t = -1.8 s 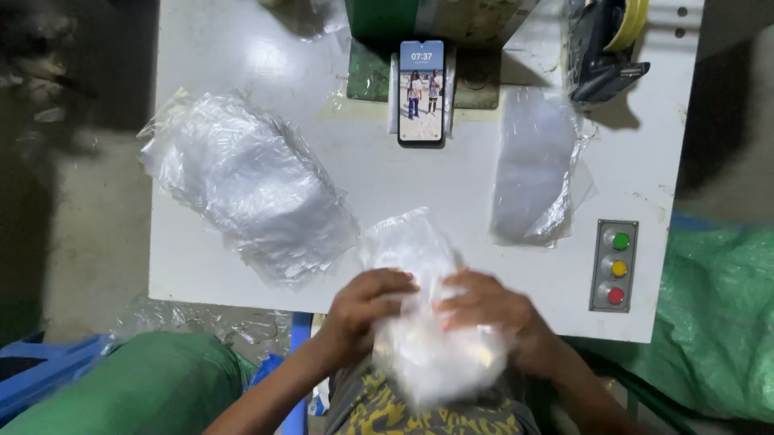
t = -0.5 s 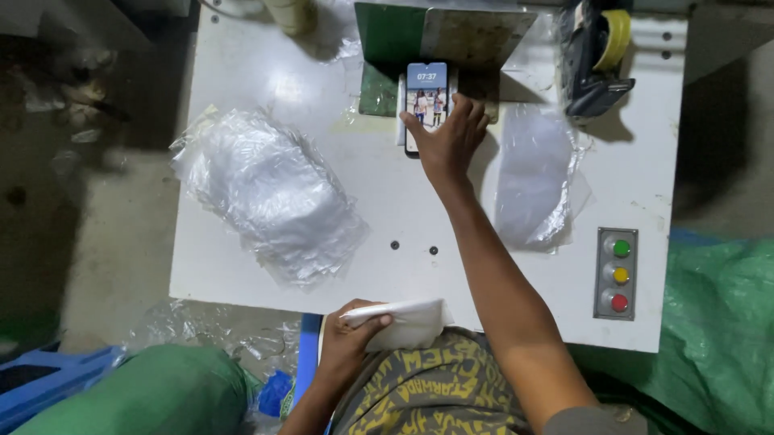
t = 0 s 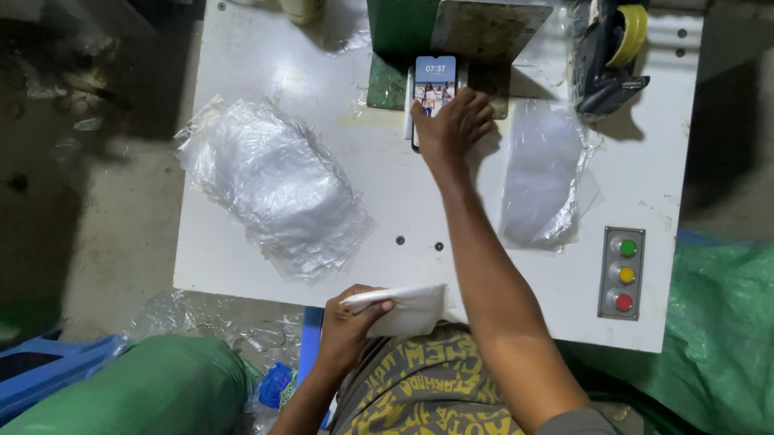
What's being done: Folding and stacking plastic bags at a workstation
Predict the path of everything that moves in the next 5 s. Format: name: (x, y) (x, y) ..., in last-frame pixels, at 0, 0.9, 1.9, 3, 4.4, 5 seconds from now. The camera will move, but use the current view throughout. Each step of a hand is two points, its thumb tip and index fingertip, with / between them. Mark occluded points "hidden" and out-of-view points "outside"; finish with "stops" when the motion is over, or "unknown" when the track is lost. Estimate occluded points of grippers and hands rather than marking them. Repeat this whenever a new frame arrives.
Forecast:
stack of clear plastic bags: (402, 309) (423, 243) (386, 249) (515, 235) (443, 242) (442, 270)
left hand: (391, 304)/(387, 296) (438, 233)/(424, 200) (356, 238)/(350, 217) (496, 284)/(501, 246) (435, 243)/(435, 207) (438, 251)/(433, 233)
right hand: (415, 104)/(457, 98) (446, 247)/(461, 204) (407, 259)/(414, 232) (503, 246)/(495, 214) (435, 260)/(440, 219) (448, 251)/(445, 232)

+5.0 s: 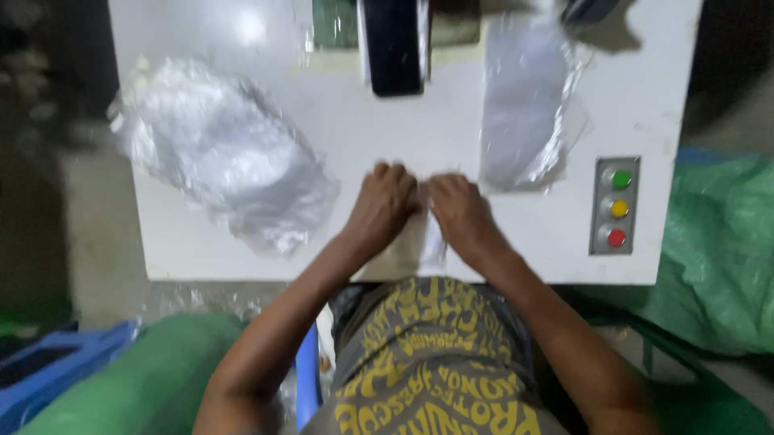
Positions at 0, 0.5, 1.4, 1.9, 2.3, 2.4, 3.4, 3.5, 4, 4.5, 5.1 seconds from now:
stack of clear plastic bags: (423, 230) (424, 263) (443, 193) (454, 193) (482, 255) (484, 230) (539, 197) stops
stack of clear plastic bags: (527, 103) (527, 103) (527, 103) (527, 103) (527, 103) (527, 103) (536, 80) (478, 214) (426, 282) (406, 279) (419, 221)
left hand: (420, 208)/(412, 189) (413, 242)/(422, 219) (436, 222)/(449, 201) (453, 224)/(463, 211) (478, 232)/(483, 232) (470, 212)/(467, 186) (493, 150)/(482, 133) (430, 204)/(454, 209) (390, 305)/(411, 297) (390, 264)/(389, 262) (398, 223)/(374, 182)
right hand: (431, 206)/(425, 186) (434, 241)/(425, 234) outside (512, 151)/(506, 166) (486, 229)/(513, 220) (509, 200)/(554, 185) (510, 152)/(533, 121) (489, 232)/(495, 198) (477, 272)/(480, 222) (450, 278)/(408, 272) (421, 235)/(421, 208)

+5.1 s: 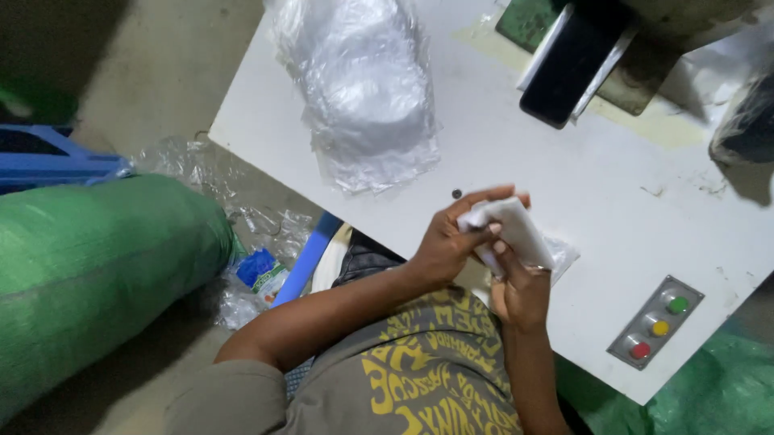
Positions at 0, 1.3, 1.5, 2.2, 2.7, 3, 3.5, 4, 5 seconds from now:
stack of clear plastic bags: (508, 232) (649, 281) (633, 267) (557, 232) (539, 222) (509, 222) (508, 230) (504, 277) (564, 217)
left hand: (512, 225)/(511, 177) (576, 263)/(606, 220) (576, 235)/(596, 214) (538, 240)/(555, 205) (512, 227)/(524, 178) (494, 222)/(513, 184) (490, 220)/(501, 175) (493, 260)/(494, 251) (517, 198)/(554, 198)
right hand: (494, 245)/(506, 221) (596, 268)/(601, 262) (605, 263)/(606, 247) (535, 224)/(532, 213) (552, 221)/(569, 191) (480, 231)/(506, 195) (507, 229)/(528, 201) (504, 263)/(499, 256) outside

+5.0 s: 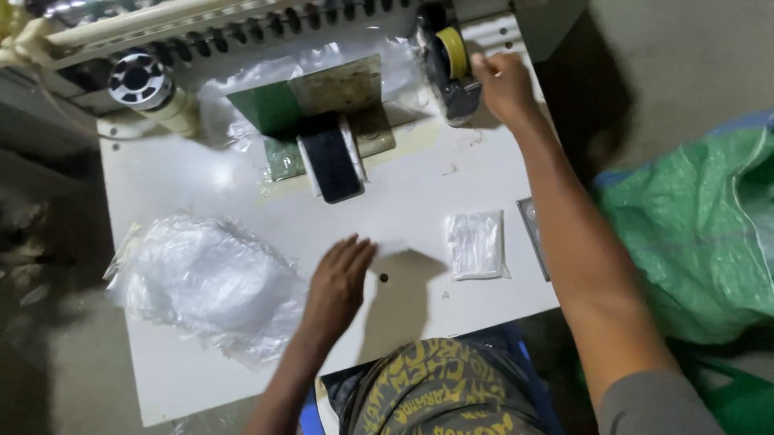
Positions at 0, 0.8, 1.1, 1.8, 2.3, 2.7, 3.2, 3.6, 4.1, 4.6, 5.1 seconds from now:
stack of clear plastic bags: (475, 245) (475, 245) (475, 245) (562, 247) hidden hidden hidden hidden hidden hidden hidden
stack of clear plastic bags: (377, 256) (410, 252) (416, 252) (570, 242) hidden hidden hidden hidden hidden hidden hidden
stack of clear plastic bags: (242, 91) (242, 91) (242, 91) hidden hidden (236, 75) (216, 68) (214, 170) (375, 283) (378, 266) (392, 325)
stack of clear plastic bags: (381, 63) (381, 63) (381, 63) hidden hidden (369, 54) (365, 55) (448, 169) (457, 188) stops
left hand: (359, 264)/(377, 244) (419, 280)/(422, 269) (432, 277)/(434, 270) (459, 251)/(456, 222) (220, 175)/(234, 171) (205, 92)/(219, 107) (233, 83)/(222, 86) (240, 185)/(209, 177) (371, 298)/(364, 272) (379, 314)/(374, 301) (375, 360)/(395, 367)
right hand: (476, 55)/(477, 69) (440, 214)/(439, 214) (448, 276)/(451, 271) (568, 254)/(584, 254) (593, 166)/(591, 153) (405, 46)/(400, 60) (397, 64)/(396, 44) (462, 193)/(458, 181) (396, 318)/(386, 255) (422, 291)/(416, 279) (441, 321)/(437, 301)

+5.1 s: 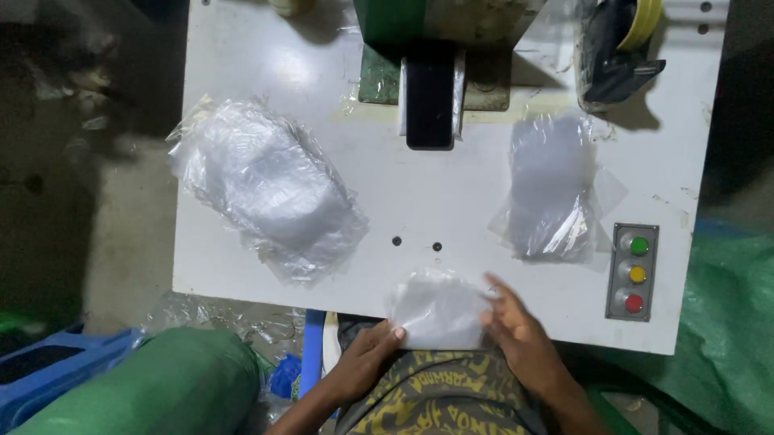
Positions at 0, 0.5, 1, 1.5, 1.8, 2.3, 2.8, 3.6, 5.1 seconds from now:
stack of clear plastic bags: (438, 312) (421, 343) (448, 252) (474, 264) (452, 238) (416, 238) (493, 271) (464, 206) (447, 246)
left hand: (403, 331)/(418, 344) (414, 358)/(411, 306) (422, 256)/(402, 210) (331, 232)/(320, 216) (316, 228)/(316, 226) (327, 227)/(337, 222) (455, 285)/(460, 292) (483, 284)/(498, 269) (435, 252)/(420, 208)
right hand: (481, 320)/(480, 294) (454, 329)/(425, 325) (465, 264)/(476, 250) (478, 276)/(485, 262) (455, 242)/(467, 229) (427, 255)/(435, 237) (527, 273)/(515, 270) (489, 246)/(485, 240) (448, 254)/(454, 226)

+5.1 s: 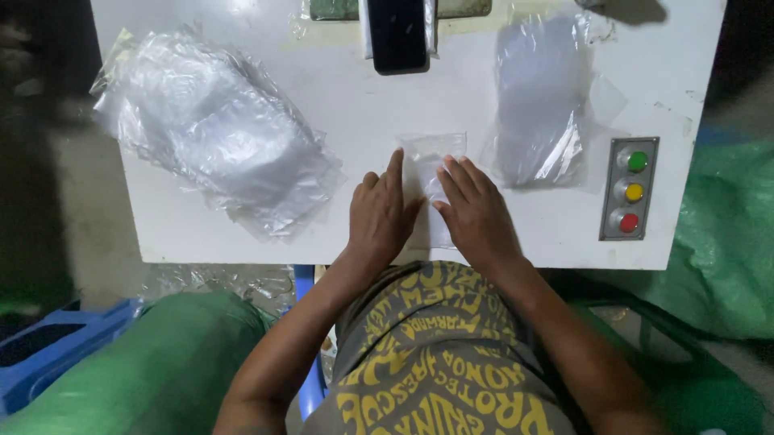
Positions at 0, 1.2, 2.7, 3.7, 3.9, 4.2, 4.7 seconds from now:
stack of clear plastic bags: (429, 193) (433, 208) (485, 227) (476, 223) stops
stack of clear plastic bags: (541, 103) (541, 103) (541, 103) (526, 55) (457, 258) (439, 276) (412, 294)
left hand: (419, 199)/(398, 153) (418, 198)/(415, 200) (487, 219)/(493, 208) (523, 131)/(509, 112) (441, 238)/(445, 223) (407, 300)/(418, 306) (386, 311)/(387, 270)
right hand: (432, 201)/(436, 169) (472, 170)/(470, 157) (496, 209)/(524, 195) (537, 110)/(557, 77) (477, 261)/(458, 244) (470, 292)/(463, 276) (441, 289)/(412, 282)

